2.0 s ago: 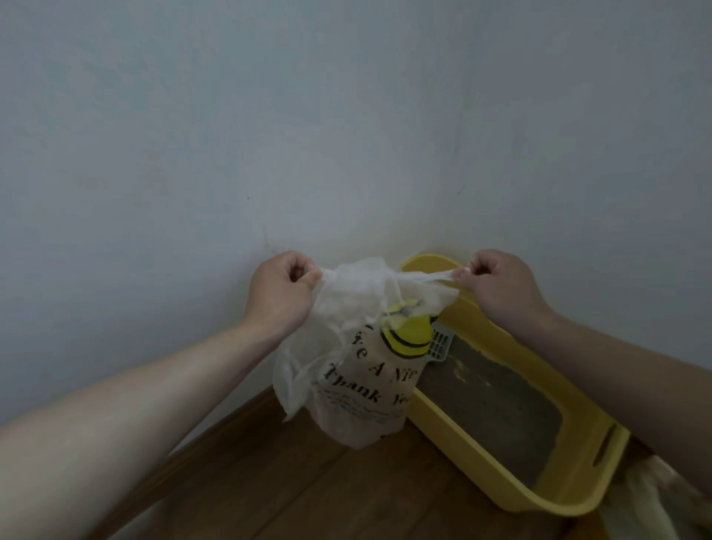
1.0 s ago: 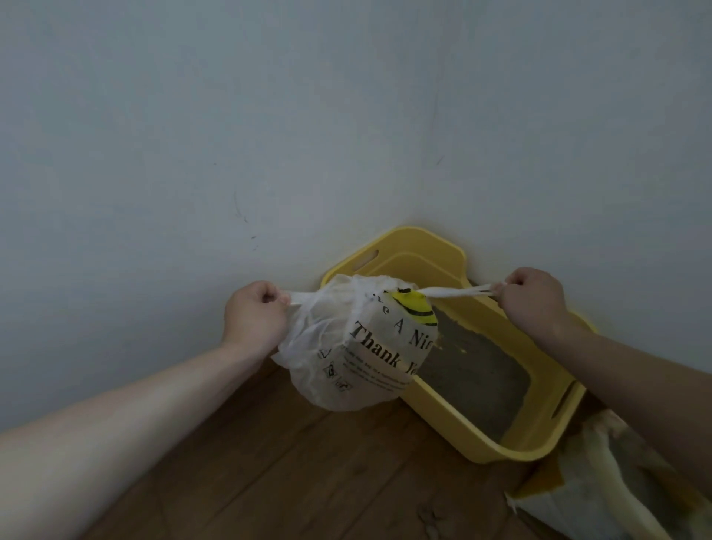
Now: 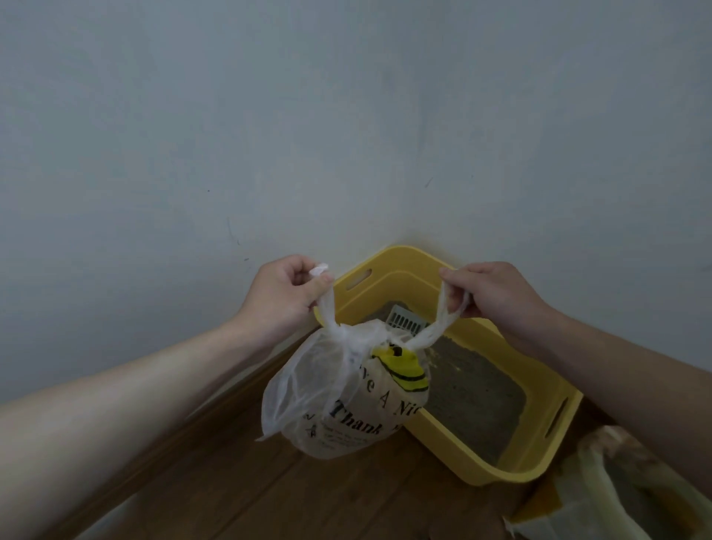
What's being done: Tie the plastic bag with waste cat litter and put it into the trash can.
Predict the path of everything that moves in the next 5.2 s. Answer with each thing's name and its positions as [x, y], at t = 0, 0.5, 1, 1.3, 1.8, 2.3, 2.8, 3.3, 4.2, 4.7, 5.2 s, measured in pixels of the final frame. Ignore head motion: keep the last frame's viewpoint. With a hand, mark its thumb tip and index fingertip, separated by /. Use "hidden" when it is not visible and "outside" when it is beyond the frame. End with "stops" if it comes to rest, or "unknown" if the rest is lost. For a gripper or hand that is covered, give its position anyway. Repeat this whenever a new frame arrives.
white smiley-face plastic bag of waste litter: [348, 387] [356, 392] [351, 391] [355, 391] [342, 338] [342, 267] outside hidden hidden hidden hidden
left hand: [330, 272]/[329, 283] [360, 278]/[358, 276] [371, 284]/[370, 276] [337, 280]/[337, 272] [337, 361]/[311, 287] [338, 297]/[312, 236] [351, 36]/outside unknown
right hand: [441, 269]/[447, 300] [374, 294]/[373, 275] [352, 292]/[351, 277] [365, 285]/[368, 294] [351, 230]/[361, 247] [344, 149]/[354, 170] outside unknown

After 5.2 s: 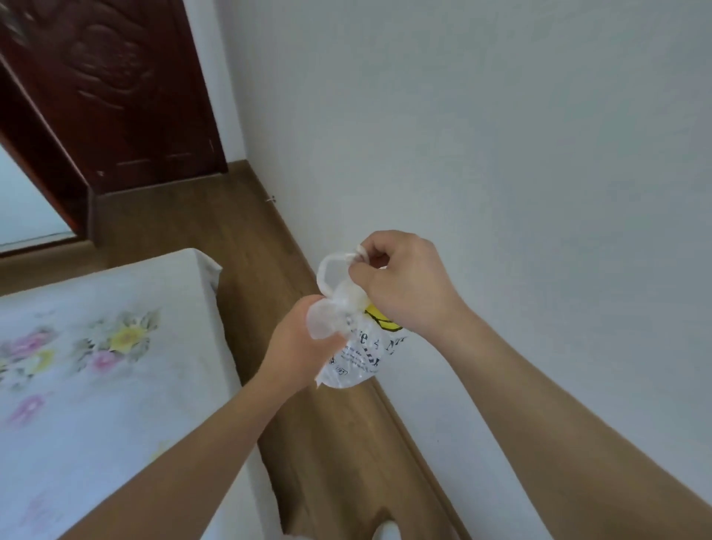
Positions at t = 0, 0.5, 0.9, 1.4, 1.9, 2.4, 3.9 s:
white smiley-face plastic bag of waste litter: [358, 340] [249, 287] [189, 230] [171, 164] [122, 131] [71, 100] outside
left hand: [352, 331]/[334, 303] [224, 268]/[197, 253] [159, 206]/[136, 198] [151, 133]/[131, 127] [104, 106]/[85, 105] [54, 76]/[48, 79] outside
right hand: [355, 258]/[363, 271] [209, 192]/[221, 203] [136, 134]/[148, 145] [131, 75]/[137, 83] [73, 45]/[80, 51] [20, 16]/[29, 24] outside

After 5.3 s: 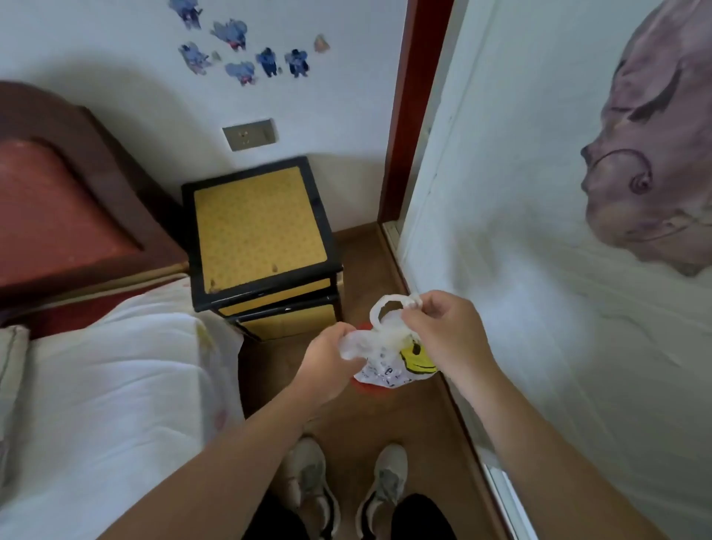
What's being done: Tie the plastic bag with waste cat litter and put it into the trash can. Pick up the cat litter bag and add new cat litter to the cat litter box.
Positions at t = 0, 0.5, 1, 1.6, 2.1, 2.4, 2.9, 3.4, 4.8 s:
left hand: [369, 356]/[363, 338] [358, 348]/[357, 338] [365, 339]/[355, 331] [354, 275]/[346, 257] [272, 241]/[273, 226] [210, 256]/[217, 228] outside outside unknown
right hand: [407, 309]/[414, 327] [383, 324]/[383, 331] [386, 323]/[387, 319] [393, 263]/[398, 253] [373, 235]/[383, 211] [339, 241]/[354, 216] [159, 284]/[195, 251] outside unknown

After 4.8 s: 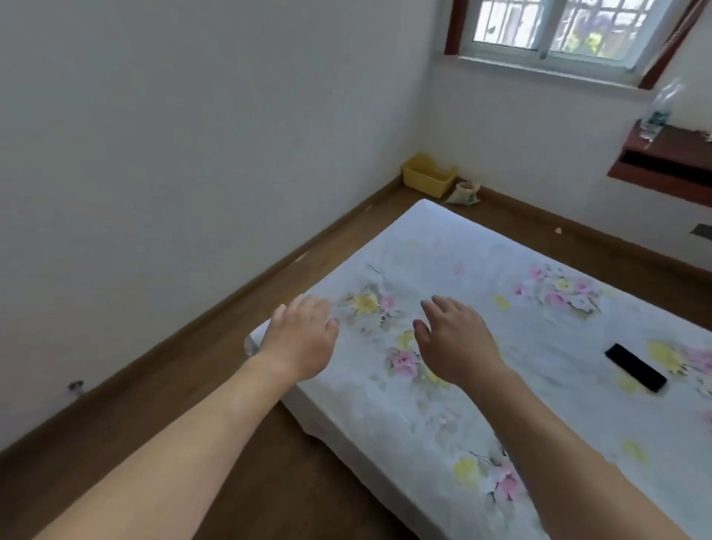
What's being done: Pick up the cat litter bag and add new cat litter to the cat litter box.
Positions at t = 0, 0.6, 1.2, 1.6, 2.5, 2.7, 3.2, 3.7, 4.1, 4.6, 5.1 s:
left hand: [334, 315]/[330, 303] [158, 305]/[150, 295] [86, 235]/[85, 229] [101, 183]/[101, 184] [187, 136]/[195, 139] [215, 132]/[223, 135] [275, 104]/[280, 107] [331, 89]/[337, 89] [377, 85]/[381, 85] [414, 74]/[417, 75] [442, 68]/[445, 70]
right hand: [421, 321]/[431, 324] [236, 276]/[245, 275] [169, 214]/[180, 218] [171, 167]/[180, 173] [220, 138]/[217, 142] [249, 139]/[248, 144] [303, 110]/[305, 116] [351, 95]/[357, 106] [399, 95]/[403, 100] [434, 82]/[440, 87] [463, 73]/[468, 76]

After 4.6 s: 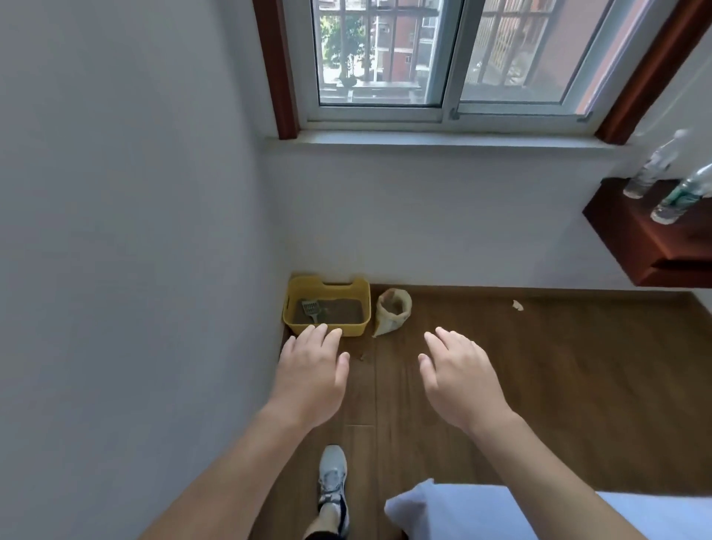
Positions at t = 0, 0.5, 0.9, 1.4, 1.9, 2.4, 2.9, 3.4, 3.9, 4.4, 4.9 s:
open white and orange cat litter bag: [392, 312] [392, 312] [392, 312] [392, 312] [392, 312] [392, 312] [392, 312] [394, 312] [394, 312] [400, 303] [396, 288]
left hand: [344, 349]/[338, 326] [353, 231]/[351, 223] [380, 205]/[374, 201] [394, 198]/[384, 195] [378, 247]/[374, 242] [384, 283]/[383, 273] [388, 297]/[387, 286] [389, 315]/[390, 310] [389, 312]/[389, 313] [390, 306]/[391, 306] [387, 293]/[387, 294]
right hand: [426, 359]/[430, 346] [419, 241]/[423, 235] [435, 209]/[436, 206] [433, 193]/[432, 194] [405, 238]/[406, 237] [396, 274]/[396, 269] [396, 285]/[395, 281] [398, 293]/[401, 294] [401, 293]/[400, 291] [404, 280]/[403, 279] [401, 266]/[398, 265]

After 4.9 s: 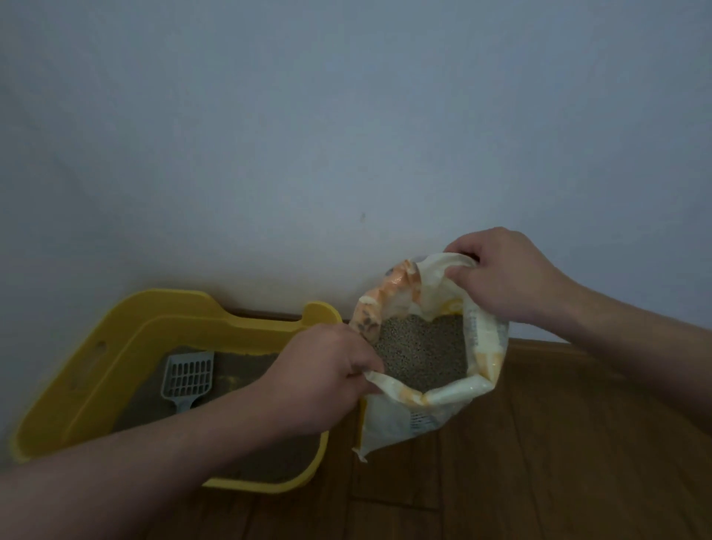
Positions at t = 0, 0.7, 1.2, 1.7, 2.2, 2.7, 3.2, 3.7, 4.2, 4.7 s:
open white and orange cat litter bag: [426, 354] [334, 342] [304, 345] [297, 347] [305, 350] [291, 357] [280, 364] [280, 363] [283, 355] [289, 351]
left hand: [387, 381]/[385, 383] [292, 381]/[295, 377] [254, 383]/[260, 371] [245, 377]/[250, 367] [241, 380]/[246, 370] [233, 394]/[239, 382] [229, 407]/[235, 394] [231, 407]/[237, 395] [232, 396]/[237, 385] [243, 382]/[247, 374]
right hand: [450, 264]/[438, 264] [343, 241]/[333, 243] [297, 245]/[285, 239] [283, 256]/[268, 248] [269, 267]/[258, 255] [248, 278]/[239, 268] [234, 286]/[224, 282] [238, 285]/[228, 280] [256, 271]/[245, 264] [280, 257]/[266, 251]

